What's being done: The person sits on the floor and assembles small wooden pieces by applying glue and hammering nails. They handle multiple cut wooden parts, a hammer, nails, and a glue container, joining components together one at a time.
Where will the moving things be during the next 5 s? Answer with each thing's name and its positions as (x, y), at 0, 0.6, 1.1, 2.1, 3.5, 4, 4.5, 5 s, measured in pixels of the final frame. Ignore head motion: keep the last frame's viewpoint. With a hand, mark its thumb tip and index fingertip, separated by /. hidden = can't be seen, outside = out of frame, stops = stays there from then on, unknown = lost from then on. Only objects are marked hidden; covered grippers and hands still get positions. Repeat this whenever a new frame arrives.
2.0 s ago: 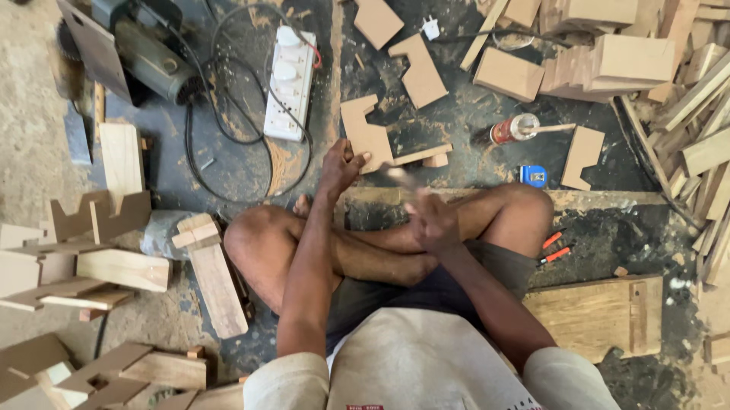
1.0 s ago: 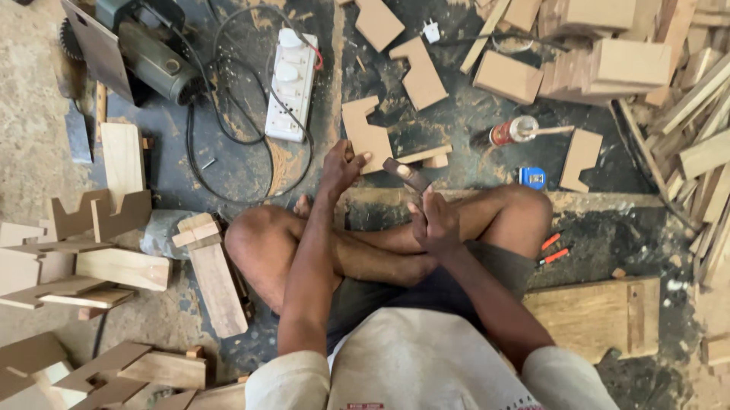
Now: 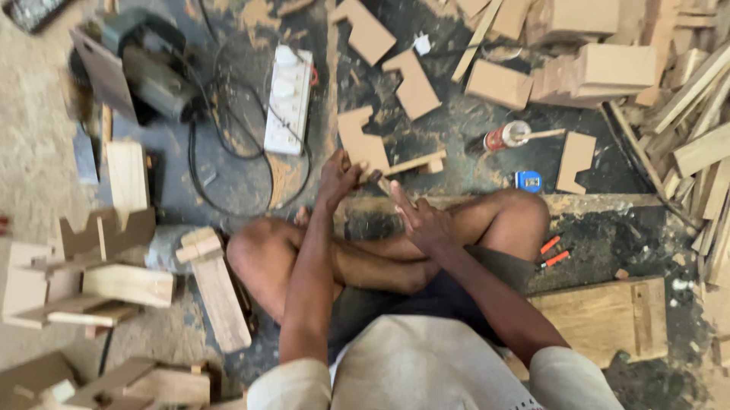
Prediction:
hammer: (387, 188) (416, 181) (398, 189) (371, 188) (354, 193) (368, 189) stops
wooden stand with notched side panels: (375, 149) (377, 151) (383, 148) (348, 138) stops
left hand: (369, 157)/(356, 159) (377, 157)/(361, 159) (391, 153)/(381, 144) (161, 248)/(129, 226) (150, 205)/(138, 207) (136, 211)/(131, 211) (128, 214)/(117, 210) (226, 184)/(222, 176)
right hand: (402, 214)/(397, 185) (422, 206)/(427, 176) (413, 212)/(409, 186) (370, 210)/(382, 175) (355, 210)/(370, 179) (368, 215)/(378, 185) (363, 216)/(376, 187) (361, 213)/(373, 189)

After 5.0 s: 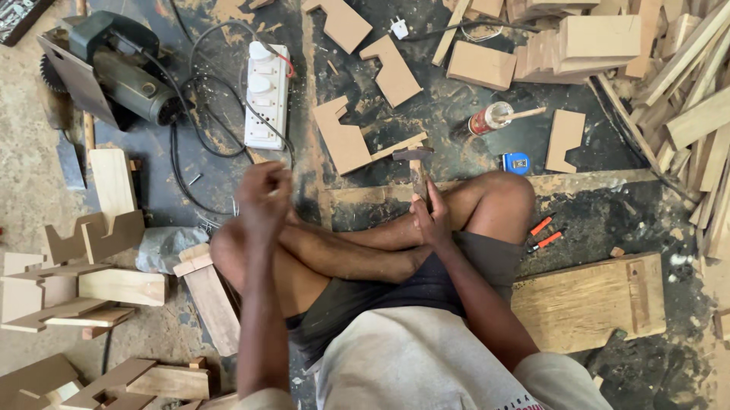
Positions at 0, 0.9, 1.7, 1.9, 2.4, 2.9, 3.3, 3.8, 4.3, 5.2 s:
hammer: (416, 174) (451, 142) (464, 134) (466, 129) (478, 116) (468, 113) (461, 111) (466, 110) (466, 107) (462, 113)
small metal nail: hidden (379, 139) (404, 122) (409, 116) (419, 108) (423, 96) (425, 107) (429, 108) (427, 111) hidden
left hand: (284, 173)/(281, 165) (382, 137)/(376, 128) (402, 122)/(404, 114) (402, 117)/(401, 103) (412, 106)/(411, 97) (419, 98)/(416, 90) (419, 107)/(419, 100) (423, 112)/(420, 102) (421, 114)/(418, 103) (417, 125)/(418, 110)
right hand: (413, 196)/(421, 171) (450, 167)/(456, 144) (463, 158)/(469, 136) (466, 152)/(471, 130) (477, 138)/(482, 117) (470, 137)/(475, 119) (468, 138)/(474, 108) (472, 138)/(479, 104) (474, 138)/(482, 106) (470, 145)/(476, 114)

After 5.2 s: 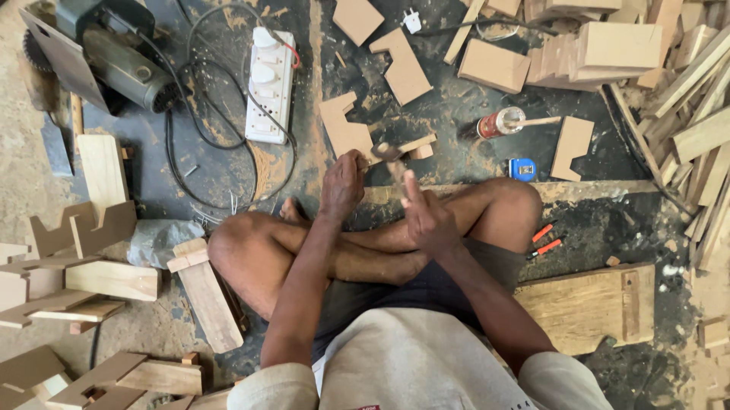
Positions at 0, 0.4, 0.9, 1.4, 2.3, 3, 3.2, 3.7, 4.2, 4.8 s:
hammer: (396, 170) (383, 180) (381, 147) (376, 153) (379, 194) (381, 195) (406, 200) (378, 193) (406, 194) (385, 187)
wooden stand with notched side panels: (359, 136) (359, 136) (359, 136) (354, 154) (356, 158) (357, 158) (358, 160) (356, 156) stops
left hand: (358, 168)/(358, 154) (355, 172)/(356, 161) (336, 160)/(308, 144) (361, 162)/(350, 145) stops
right hand: (404, 202)/(408, 175) (400, 210)/(402, 176) (355, 179)/(403, 122) (372, 175)/(390, 130) (395, 220)/(397, 190) (398, 221)/(400, 192) (403, 222)/(414, 198) (394, 218)/(394, 188) (404, 216)/(412, 191) (398, 215)/(401, 187)

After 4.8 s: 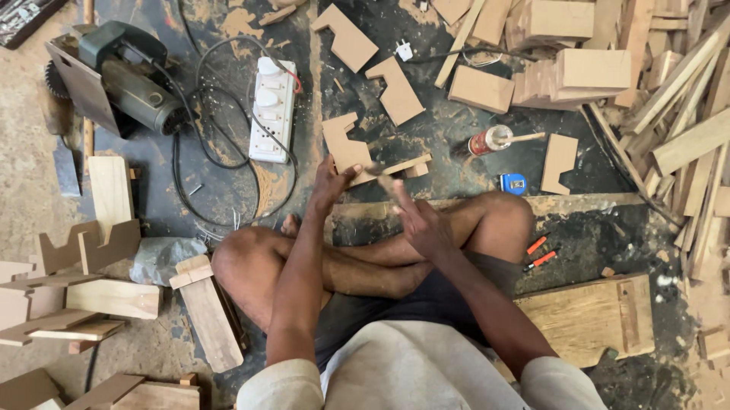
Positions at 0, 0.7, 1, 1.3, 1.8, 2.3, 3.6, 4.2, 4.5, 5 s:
hammer: (387, 183) (396, 186) (434, 204) (452, 185) (463, 193) hidden hidden (397, 237) (398, 231) (405, 224)
wooden stand with notched side panels: (359, 154) (359, 154) (373, 163) (383, 174) (397, 202) (406, 236) (378, 278) (200, 325) (131, 371) (95, 363)
left hand: (362, 163)/(353, 152) (363, 162)/(352, 150) (344, 160)/(351, 156) (336, 189)/(344, 177) (354, 221)/(362, 206) (389, 266)/(381, 243) (394, 335)/(338, 325) (224, 363)/(216, 364) (144, 389)/(132, 391) (87, 382)/(60, 385)
right hand: (399, 211)/(402, 182) (402, 213)/(408, 180) (420, 228)/(437, 207) (398, 218)/(430, 195) (408, 221)/(434, 197) (455, 249)/(434, 201) (400, 258)/(389, 238) (382, 265)/(384, 238) (383, 251)/(386, 231) (389, 244)/(393, 223)

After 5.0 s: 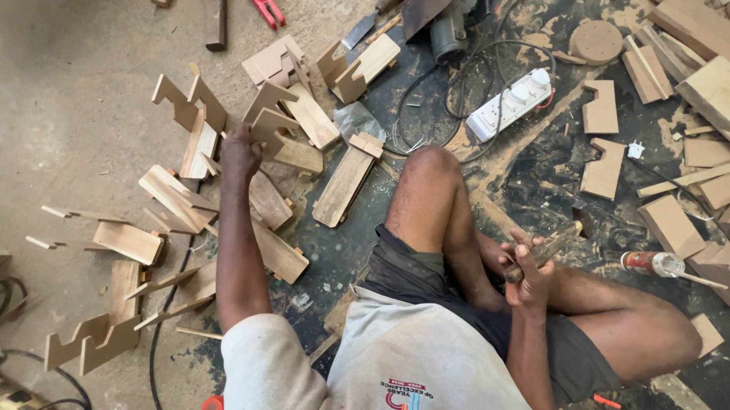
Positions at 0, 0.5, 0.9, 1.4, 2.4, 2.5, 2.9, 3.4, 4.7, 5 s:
hammer: (547, 247) (554, 248) (554, 254) (555, 256) (549, 229) (551, 228) (543, 234) (534, 243) (523, 252) (523, 252)
wooden stand with notched side panels: (279, 134) (278, 138) (272, 137) (261, 136) stops
wooden plank with cross block: (346, 182) (346, 182) (346, 182) (346, 182) (343, 168) (357, 158) (452, 145) (519, 183) (514, 190) (514, 190)
left hand: (262, 141)/(252, 127) (264, 131)/(251, 110) (271, 157)/(235, 124) (238, 132)/(207, 120) (345, 187)/(336, 149) (350, 177)/(353, 145) (439, 167)/(445, 157) (501, 180)/(509, 178) (469, 184)/(482, 176) (468, 185)/(483, 176)
right hand: (520, 249)/(535, 241) (524, 249)/(537, 243) (529, 252)/(540, 248) (530, 252)/(541, 248) (543, 246)/(563, 230) (545, 244)/(564, 230) (552, 253)/(562, 240) (552, 261)/(559, 248) (674, 270)/(681, 275) (673, 270)/(682, 273)

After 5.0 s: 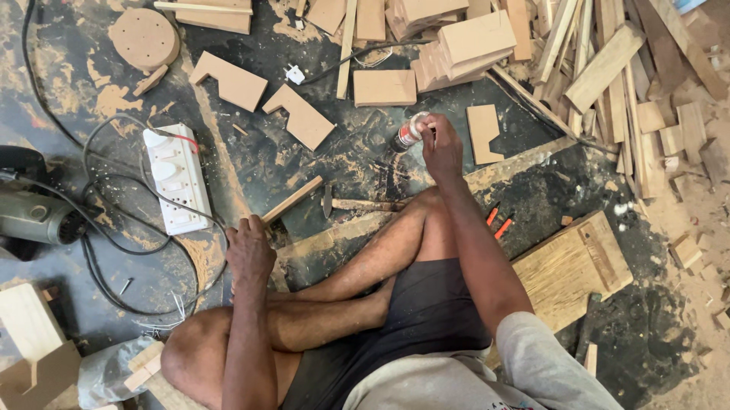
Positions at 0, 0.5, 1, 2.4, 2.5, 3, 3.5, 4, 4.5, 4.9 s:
wooden plank with cross block: (285, 205) (284, 204) (284, 204) (291, 209) (291, 208) (291, 208) (292, 207) (294, 211) (296, 214) (296, 220)
thin wooden glue stick: (429, 125) (437, 123) (455, 126) (343, 188) (345, 186) (355, 182) (357, 183) (359, 189) (370, 192) (462, 163)
left hand: (259, 244)/(256, 225) (258, 246)/(253, 226) (257, 244)/(253, 225) (267, 245)/(263, 231) (269, 245)/(263, 230) (269, 246)/(263, 228) (269, 247)/(263, 228) (271, 250)/(265, 232) (274, 259)/(265, 237) (274, 258)/(268, 240)
right hand: (420, 122)/(426, 116) (429, 118)/(438, 115) (473, 115)/(475, 118) (370, 170)/(373, 169) (373, 169)/(375, 168) (380, 168)/(383, 166) (380, 173)/(385, 170) (381, 179)/(389, 171) (392, 186)/(404, 174) (484, 163)/(499, 156)

